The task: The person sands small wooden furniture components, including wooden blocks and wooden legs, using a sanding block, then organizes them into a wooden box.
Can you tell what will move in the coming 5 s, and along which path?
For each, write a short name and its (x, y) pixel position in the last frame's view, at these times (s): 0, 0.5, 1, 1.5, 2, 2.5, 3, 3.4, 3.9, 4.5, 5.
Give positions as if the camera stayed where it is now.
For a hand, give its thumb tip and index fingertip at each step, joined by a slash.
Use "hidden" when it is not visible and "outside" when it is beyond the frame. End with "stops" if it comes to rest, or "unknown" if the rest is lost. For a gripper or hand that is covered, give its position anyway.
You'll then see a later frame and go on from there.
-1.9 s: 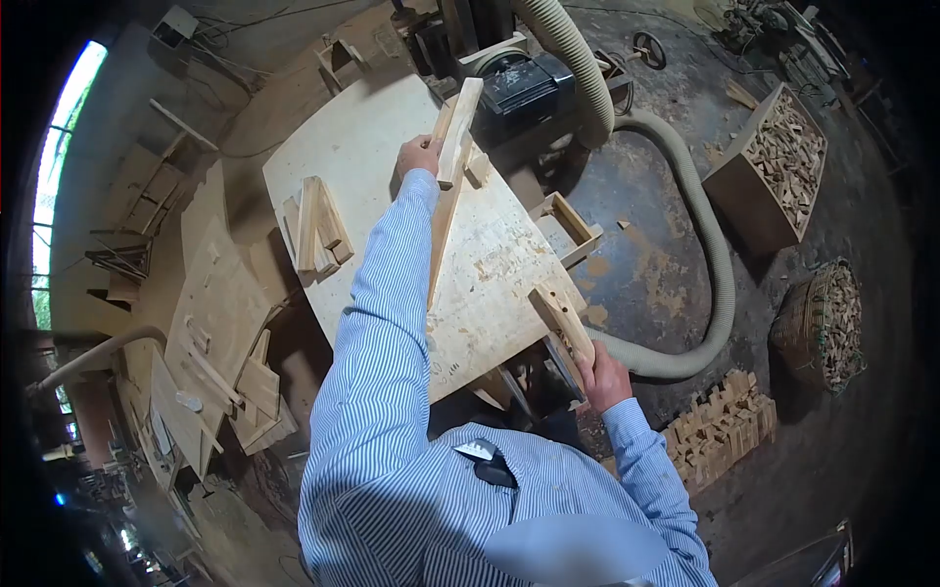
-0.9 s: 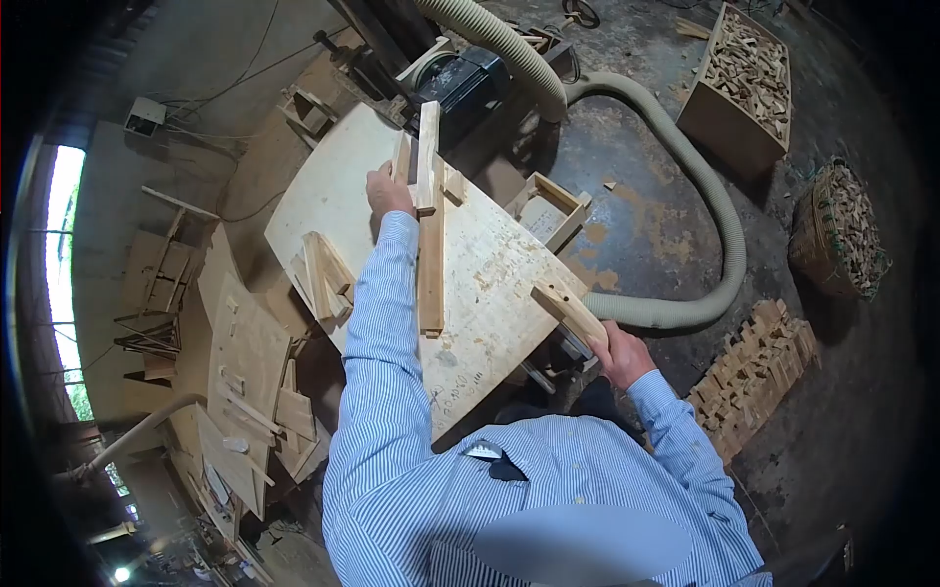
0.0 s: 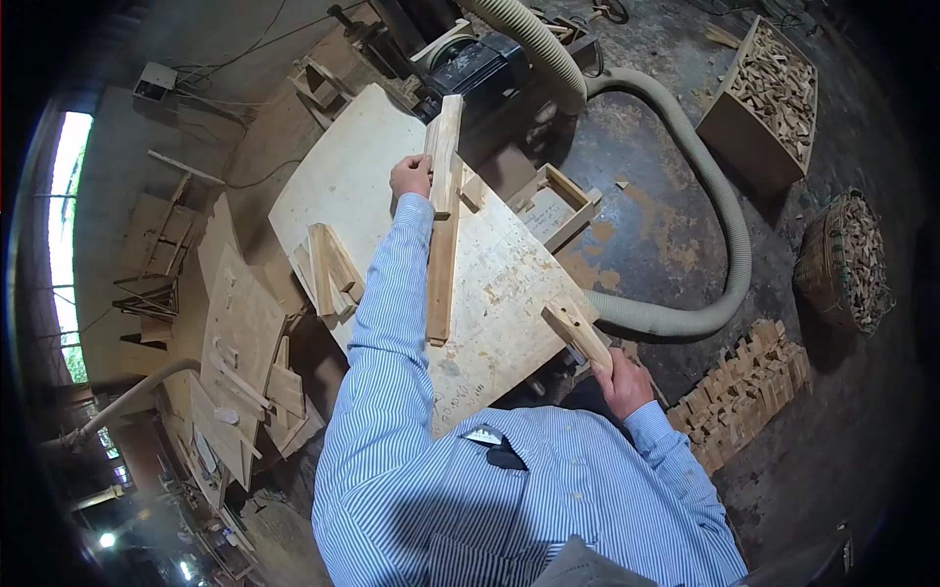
small wooden block: (430, 142) (411, 124) (401, 117) (415, 124) (411, 120) (414, 134) (416, 121) (419, 117) (415, 120) (410, 121) (437, 173)
turned wooden leg: (580, 336) (559, 306) (544, 280) (565, 295) (568, 296) (560, 301) (562, 301) (568, 302) (568, 299) (567, 303) (563, 305)
left hand: (429, 157)/(427, 158) (409, 137)/(407, 138) (397, 123)/(395, 126) (417, 131)/(414, 132) (405, 125)/(398, 123) (410, 143)/(410, 146) (413, 131)/(413, 134) (416, 127)/(416, 129) (411, 123)/(410, 126) (413, 125)/(410, 125) (438, 182)/(423, 172)
right hand: (598, 367)/(608, 354) (574, 331)/(586, 323) (558, 306)/(572, 302) (596, 319)/(608, 313) (599, 314)/(612, 308) (578, 313)/(590, 308) (578, 316)/(589, 308) (585, 324)/(598, 315) (585, 325)/(596, 320) (588, 326)/(601, 321) (597, 327)/(609, 325)

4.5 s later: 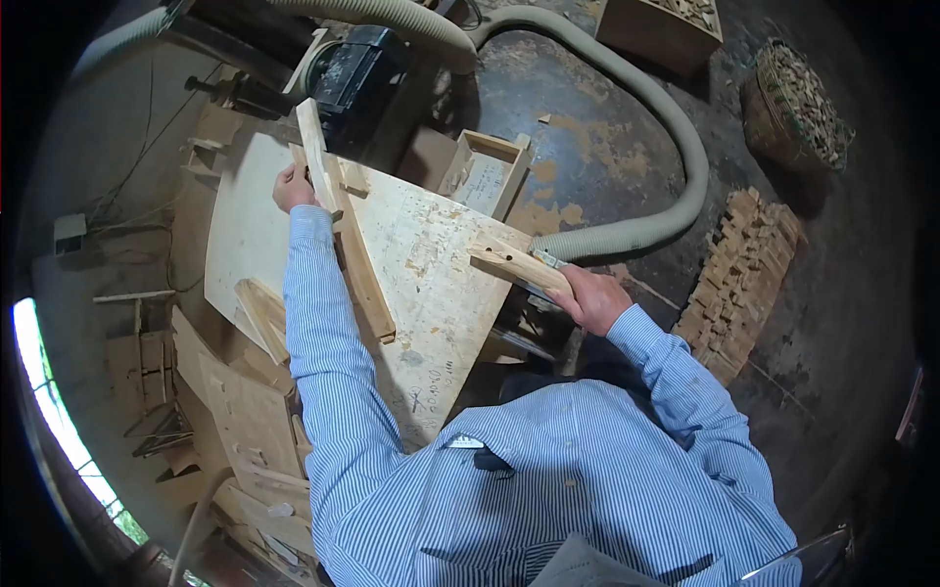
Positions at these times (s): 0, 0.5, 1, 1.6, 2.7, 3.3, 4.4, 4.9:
small wooden block: (297, 158) (337, 203) (538, 254) (662, 277) (694, 214) hidden hidden hidden
turned wooden leg: (526, 269) (522, 275) (562, 292) (603, 321) (603, 321) (603, 321) (613, 310) (577, 265)
left hand: (300, 161)/(298, 162) (341, 213)/(324, 209) (536, 268)/(518, 254) (649, 290)/(638, 271) (582, 225)/(573, 214) (584, 224)/(575, 216) (584, 228)/(575, 214) (322, 349)/(303, 351)
right hand: (554, 291)/(566, 278) (563, 289)/(575, 279) (604, 295)/(600, 259) (667, 275)/(653, 273) (708, 212)/(696, 203) (678, 254)/(675, 249) (654, 283)/(638, 265) (598, 314)/(606, 293)

